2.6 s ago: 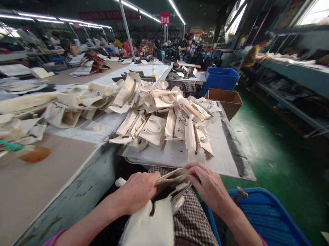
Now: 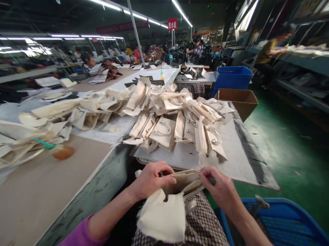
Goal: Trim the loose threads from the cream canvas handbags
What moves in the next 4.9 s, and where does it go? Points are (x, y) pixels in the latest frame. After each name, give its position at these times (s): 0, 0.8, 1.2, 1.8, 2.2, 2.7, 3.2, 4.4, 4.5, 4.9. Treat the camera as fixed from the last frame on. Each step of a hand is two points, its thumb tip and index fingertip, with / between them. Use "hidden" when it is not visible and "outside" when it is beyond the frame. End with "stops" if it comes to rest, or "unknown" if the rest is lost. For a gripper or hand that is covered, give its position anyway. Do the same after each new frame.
cream canvas handbag: (169, 204) (163, 208) (163, 206) (163, 206) (164, 206) (163, 205) (160, 208) (162, 203) (163, 203) (162, 197)
left hand: (175, 180)/(175, 179) (183, 180)/(182, 174) (183, 176)/(185, 171) (184, 173)/(185, 174) (185, 175)/(185, 178) (182, 173)/(182, 176) (168, 189)/(171, 178) (187, 173)/(187, 174) (188, 173)/(184, 175) (175, 156)/(172, 163)
right hand: (202, 175)/(202, 179) (198, 176)/(198, 180) (198, 176)/(198, 180) (197, 176)/(197, 180) (198, 176)/(197, 180) (196, 176)/(195, 180) (194, 176)/(194, 181) (195, 172)/(197, 176) (198, 173)/(204, 177) (194, 194)/(190, 181)

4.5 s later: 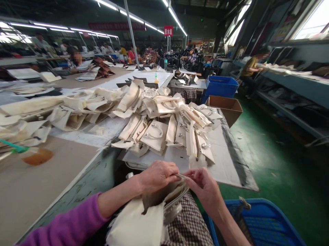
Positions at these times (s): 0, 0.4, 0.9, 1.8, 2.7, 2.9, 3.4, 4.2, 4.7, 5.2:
cream canvas handbag: (152, 210) (151, 204) (165, 211) (165, 236) (169, 230) (168, 230) (167, 231) (162, 218) (162, 219) (157, 216)
left hand: (178, 179)/(175, 180) (166, 162)/(163, 168) (152, 170)/(149, 178) (164, 199)/(162, 195) (172, 188)/(171, 190) (171, 188)/(171, 190) (170, 190)/(167, 192) (163, 179)/(162, 181) (159, 179)/(157, 183) (147, 186)/(148, 176)
right hand: (188, 178)/(194, 182) (183, 199)/(180, 187) (174, 201)/(190, 211) (175, 211)/(173, 199) (175, 208)/(172, 193) (175, 206)/(172, 195) (174, 204)/(168, 195) (172, 192)/(163, 188) (167, 188)/(165, 178) (159, 182)/(156, 181)

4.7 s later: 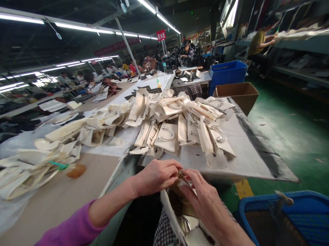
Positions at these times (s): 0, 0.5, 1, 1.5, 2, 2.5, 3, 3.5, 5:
cream canvas handbag: (184, 215) (179, 212) (175, 216) (176, 215) (182, 212) (184, 209) (185, 212) (182, 213) (191, 218)
left hand: (175, 178)/(174, 181) (165, 186)/(164, 176) (160, 185)/(159, 183) (165, 186)/(170, 180) (174, 177)/(171, 181) (175, 174)/(173, 179) (177, 175)/(174, 179) (169, 187)/(172, 175) (179, 185)/(174, 186)
right hand: (185, 185)/(181, 176) (176, 181)/(173, 180) (170, 187)/(172, 190) (172, 182)/(172, 187) (183, 188)/(178, 176) (189, 184)/(179, 176) (188, 186)/(182, 178) (179, 181)/(171, 176) (180, 188)/(180, 192)

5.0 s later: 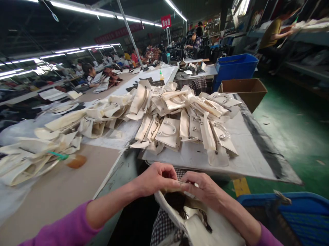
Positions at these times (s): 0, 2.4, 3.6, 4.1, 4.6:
cream canvas handbag: (193, 219) (232, 220) hidden hidden hidden
cream canvas handbag: (216, 137) (216, 137) (221, 134) (212, 147) (185, 200)
left hand: (181, 184)/(176, 185) (213, 183)/(205, 198) (218, 132)/(208, 128) (215, 131)/(213, 135) (173, 196)/(174, 199)

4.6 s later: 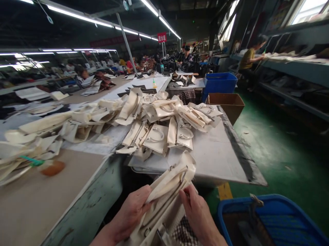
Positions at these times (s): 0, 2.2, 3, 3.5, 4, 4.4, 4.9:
cream canvas handbag: (163, 202) (157, 207) (157, 206) (156, 208) (148, 215) (143, 221) (143, 212)
left hand: (153, 198)/(154, 202) (180, 219)/(174, 192) (176, 213)/(172, 193) (175, 214)/(172, 193) (137, 222)/(134, 242) (143, 214)/(141, 208) (141, 200)/(141, 205)
right hand: (182, 191)/(183, 197) (185, 191)/(181, 195) (186, 188)/(187, 196) (185, 187)/(193, 195) (181, 186)/(187, 185) stops

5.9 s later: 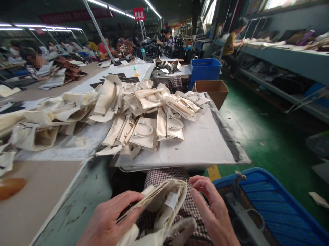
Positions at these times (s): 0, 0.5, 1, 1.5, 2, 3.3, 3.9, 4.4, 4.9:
cream canvas handbag: (157, 213) (158, 216) (143, 227) (145, 223) (140, 241) (143, 223) (157, 227) outside outside
left hand: (143, 209)/(146, 204) (143, 210)/(147, 205) (135, 206)/(144, 198) (136, 201)/(144, 198) (145, 219)/(136, 217) (136, 204)/(140, 204) (124, 218)/outside (120, 210)/(122, 220) outside
right hand: (195, 192)/(194, 194) (178, 189)/(178, 181) (168, 188)/(161, 184) (167, 191)/(161, 193) (157, 209)/(156, 206) (159, 192)/(152, 192) (146, 174)/(143, 178) (128, 201)/(131, 209) (138, 211)/(137, 219)

